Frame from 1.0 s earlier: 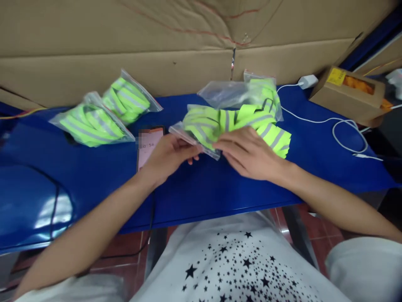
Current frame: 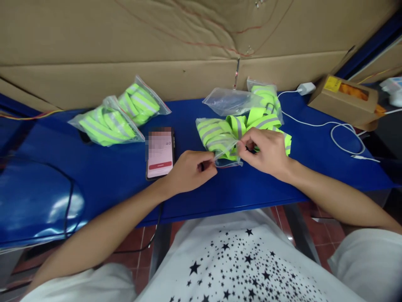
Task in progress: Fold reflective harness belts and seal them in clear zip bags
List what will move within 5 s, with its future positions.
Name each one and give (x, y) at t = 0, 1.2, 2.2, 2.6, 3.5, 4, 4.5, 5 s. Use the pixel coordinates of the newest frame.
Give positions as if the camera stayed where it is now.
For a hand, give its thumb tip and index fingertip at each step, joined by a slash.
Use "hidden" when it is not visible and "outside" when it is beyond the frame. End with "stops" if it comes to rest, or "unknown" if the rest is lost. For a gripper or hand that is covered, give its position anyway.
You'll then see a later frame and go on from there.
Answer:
clear zip bag: (217, 141) (215, 136) (230, 121) (226, 135) (276, 65) (214, 102) stops
neon reflective harness belt: (217, 137) (216, 134) (226, 122) (222, 137) (224, 140) (235, 148) (247, 124) (247, 124)
clear zip bag: (264, 100) (264, 100) (264, 100) (264, 100) (264, 100) (264, 100) (267, 91) (270, 82)
neon reflective harness belt: (265, 102) (265, 102) (265, 102) (265, 102) (265, 102) (265, 102) (268, 93) (271, 86)
left hand: (212, 165)/(209, 173) (199, 138)/(191, 133) (200, 150)/(203, 133) (200, 138)/(204, 138) (207, 144)/(205, 132) (207, 158)/(211, 142) (211, 160)/(213, 145) (212, 161)/(215, 146)
right hand: (239, 142)/(244, 148) (245, 137)/(241, 122) (256, 129)/(257, 115) (248, 142)/(255, 149) (309, 82)/(323, 48) (285, 85)/(280, 96) unknown

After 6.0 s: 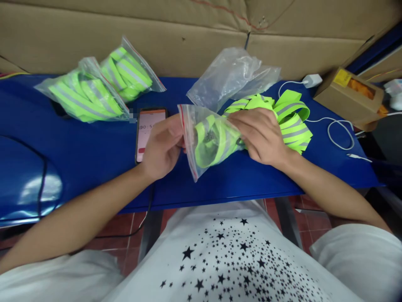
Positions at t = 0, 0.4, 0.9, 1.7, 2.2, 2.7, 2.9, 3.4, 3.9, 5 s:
clear zip bag: (210, 138) (235, 141) (232, 143) (232, 139) (233, 140) (234, 139) (233, 139) (235, 140) (238, 141) (223, 136)
neon reflective harness belt: (215, 139) (236, 137) (234, 134) (234, 133) (235, 133) (236, 131) (235, 132) (237, 132) (239, 135) (231, 136)
right hand: (241, 136)/(221, 125) (229, 164)/(233, 154) (223, 164)/(231, 158) (221, 166)/(229, 158) (225, 163)/(231, 159) (222, 169)/(232, 159) (223, 164)/(234, 163) (228, 160)/(235, 160) (239, 156)/(246, 162) (240, 123)/(243, 110)

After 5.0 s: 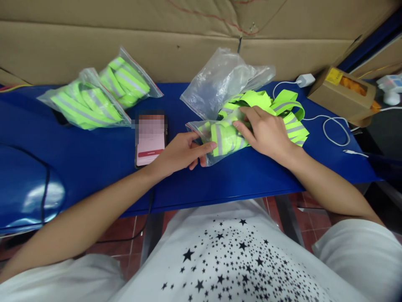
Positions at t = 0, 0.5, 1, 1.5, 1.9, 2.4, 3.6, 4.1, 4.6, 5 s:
clear zip bag: (219, 138) (216, 135) (217, 135) (218, 135) (221, 141) (219, 132) (268, 60) (271, 67) stops
neon reflective harness belt: (226, 138) (223, 136) (224, 136) (224, 136) (226, 142) (222, 132) (201, 108) stops
clear zip bag: (85, 102) (85, 102) (85, 102) (85, 102) (85, 102) (85, 102) (85, 102) (85, 102) (85, 104) (96, 103)
neon reflective harness belt: (84, 106) (84, 106) (84, 106) (84, 106) (84, 106) (84, 106) (84, 106) (84, 106) (81, 107) (96, 105)
left hand: (218, 145)/(214, 146) (206, 145)/(210, 140) (213, 146)/(211, 136) (210, 139)/(213, 135) (215, 144)/(216, 141) (208, 135)/(198, 135) (189, 111)/(180, 102) (193, 126)/(189, 106) (138, 97)/(104, 59) (105, 85)/(90, 55)
right hand: (235, 125)/(239, 112) (234, 127)/(234, 122) (237, 131)/(235, 121) (236, 137)/(235, 126) (235, 144)/(233, 133) (241, 128)/(245, 124) (272, 88)/(286, 61) (227, 138)/(220, 126) stops

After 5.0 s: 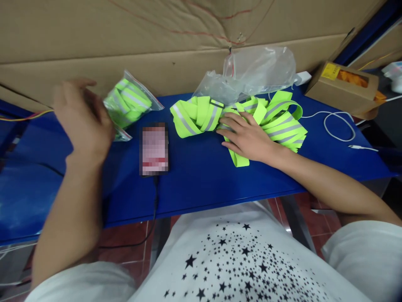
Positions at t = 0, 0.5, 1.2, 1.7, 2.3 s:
clear zip bag: (104, 122) (207, 151) (207, 146) (213, 149) (193, 139)
neon reflective harness belt: (104, 123) (206, 149) (207, 143) (213, 145) (203, 136)
left hand: (111, 105)/(98, 81) (224, 162)/(230, 141) (225, 178)/(214, 173) (217, 178)/(212, 184) (171, 129)/(174, 141)
right hand: (223, 141)/(218, 132) (216, 178)/(228, 163) (216, 172)/(224, 167) (216, 173)/(228, 174) (229, 136)/(229, 142)

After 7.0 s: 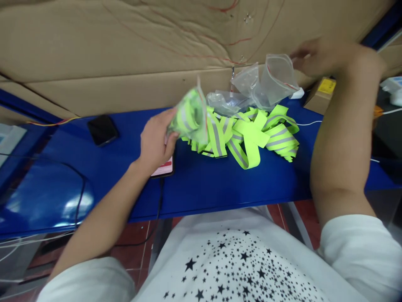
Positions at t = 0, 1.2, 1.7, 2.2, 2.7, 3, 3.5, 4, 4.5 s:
clear zip bag: (190, 116) (208, 138) (201, 145) (201, 141) (201, 140) (201, 143) (199, 144) (200, 142) (201, 148)
neon reflective harness belt: (188, 117) (205, 138) (198, 141) (199, 138) (199, 137) (199, 140) (198, 141) (198, 139) (201, 147)
left hand: (179, 134)/(178, 111) (197, 150)/(199, 140) (215, 170)/(201, 164) (213, 166)/(210, 164) (214, 167)/(211, 164) (212, 166)/(210, 166) (207, 163)/(208, 164) (206, 164)/(208, 166) (190, 156)/(187, 166)
right hand: (289, 64)/(287, 61) (221, 140)/(224, 133) (213, 168)/(214, 167) (215, 157)/(225, 164) (216, 156)/(224, 163) (215, 157)/(223, 164) (211, 162)/(212, 161) (214, 165)/(214, 165) (222, 167)/(223, 168)

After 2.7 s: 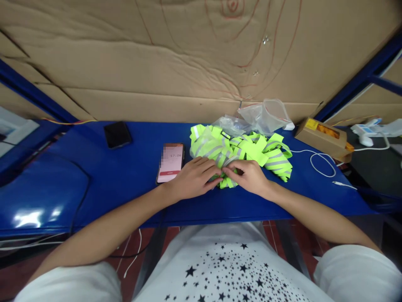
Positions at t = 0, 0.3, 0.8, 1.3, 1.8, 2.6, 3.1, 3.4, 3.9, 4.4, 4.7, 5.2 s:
clear zip bag: (212, 154) (212, 156) (211, 157) (212, 155) (213, 160) (215, 158) (213, 176) (213, 175) (214, 172) (217, 163) (218, 164) (217, 156)
neon reflective harness belt: (211, 151) (211, 153) (210, 154) (211, 152) (213, 159) (214, 157) (215, 176) (216, 176) (220, 172) (220, 165) (222, 165) (247, 141)
left hand: (222, 179)/(219, 175) (220, 177)/(218, 177) (216, 174)/(216, 175) (215, 175)/(216, 177) (204, 166)/(201, 174) (208, 168)/(214, 145) (214, 178)/(232, 183) (226, 184)/(236, 180) (222, 180)/(234, 175) (219, 177)/(223, 154) (220, 177)/(226, 159) (219, 166)/(216, 140)
right hand: (224, 169)/(230, 176) (223, 170)/(228, 177) (220, 173)/(219, 173) (222, 176)/(222, 176) (228, 179)/(230, 180) (234, 161)/(234, 161) (220, 186)/(219, 175) (221, 186)/(216, 175) (225, 178)/(222, 172) (223, 172)/(226, 165) (224, 173)/(225, 167) (255, 139)/(256, 136)

